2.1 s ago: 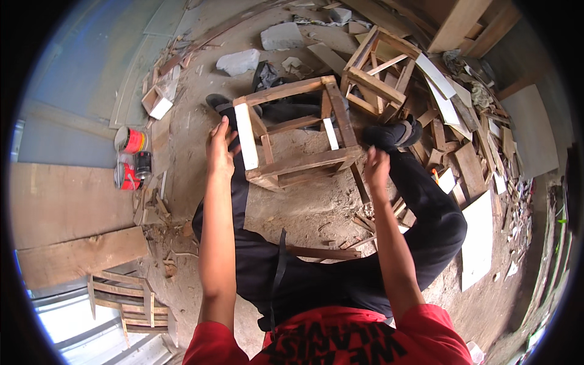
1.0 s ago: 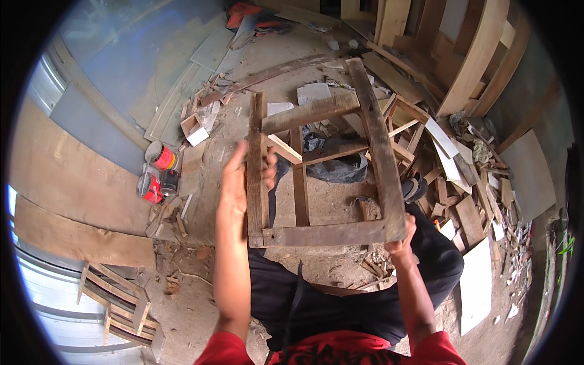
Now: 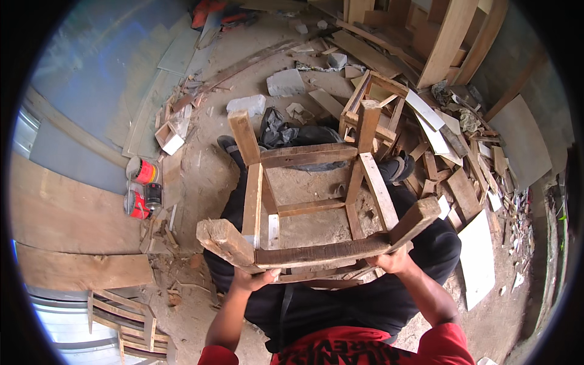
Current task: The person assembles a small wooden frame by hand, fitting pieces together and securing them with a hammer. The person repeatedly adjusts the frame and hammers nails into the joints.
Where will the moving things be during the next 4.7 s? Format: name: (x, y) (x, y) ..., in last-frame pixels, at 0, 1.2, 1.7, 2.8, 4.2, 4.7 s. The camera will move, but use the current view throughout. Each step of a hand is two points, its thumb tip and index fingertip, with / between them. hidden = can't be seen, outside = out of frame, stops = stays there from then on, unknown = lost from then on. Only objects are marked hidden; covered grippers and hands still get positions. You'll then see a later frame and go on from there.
wooden stool frame with white-faced rails: (315, 196) (294, 225) (284, 169) (239, 174) stops
left hand: (272, 270)/(269, 257) (290, 287)/(297, 261) (224, 261)/(258, 219) (186, 169)/(175, 169) (388, 157)/(375, 147) (425, 192)/(415, 177)
right hand: (366, 259)/(364, 240) (399, 175)/(375, 185) (346, 147)/(350, 155) (330, 162)/(335, 139) (444, 179)/(449, 165) (435, 227)/(435, 238)

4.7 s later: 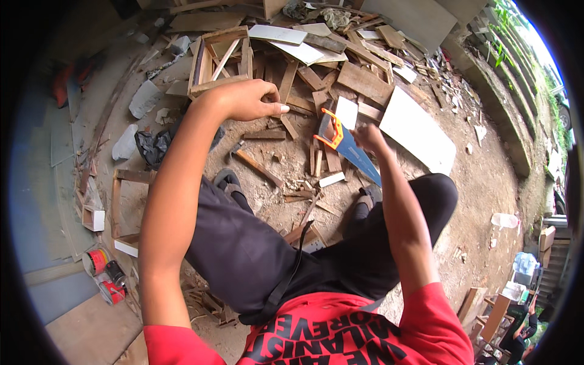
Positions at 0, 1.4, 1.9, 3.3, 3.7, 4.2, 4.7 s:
wooden stool frame with white-faced rails: (137, 212) (137, 212) (137, 212) (137, 212) (137, 212) (150, 205) (159, 205)
flat light-brown wooden slat: (287, 82) (281, 77) (275, 105) (222, 91) (235, 83) (225, 107) (219, 215)
left hand: (283, 110)/(270, 102) (246, 93)/(239, 92) (225, 105)/(218, 105) (162, 57)/(171, 65) (168, 212)/(142, 198) (158, 203)/(141, 196) (136, 233)/(133, 232)
right hand: (349, 131)/(356, 140) (285, 82)/(285, 83) (283, 113)/(264, 117) (240, 135)/(245, 125) (224, 127)/(225, 118) (222, 152)/(237, 131) (251, 224)/(260, 206)

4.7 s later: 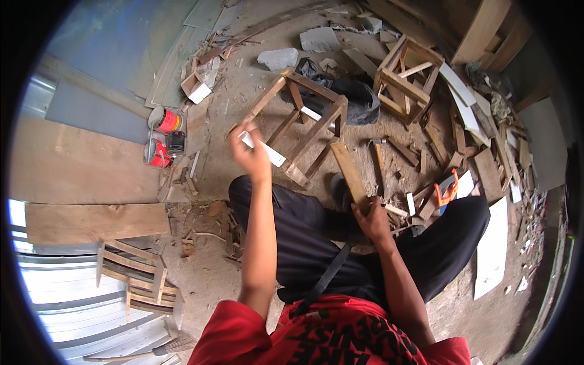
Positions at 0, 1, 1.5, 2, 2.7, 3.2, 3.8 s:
flat light-brown wooden slat: (351, 178) (305, 159) (301, 161) (300, 169) stops
left hand: (260, 128)/(255, 125) (290, 155)/(291, 158) (292, 157)/(293, 156) (287, 160)/(288, 157) (280, 157)/(282, 158) (281, 159)/(286, 160) (284, 161)/(281, 163)
right hand: (353, 206)/(368, 198) (323, 185)/(331, 168) (319, 183)/(326, 170) (316, 185)/(324, 169) (311, 190)/(323, 176) (309, 190)/(322, 182) (315, 193)/(325, 182)

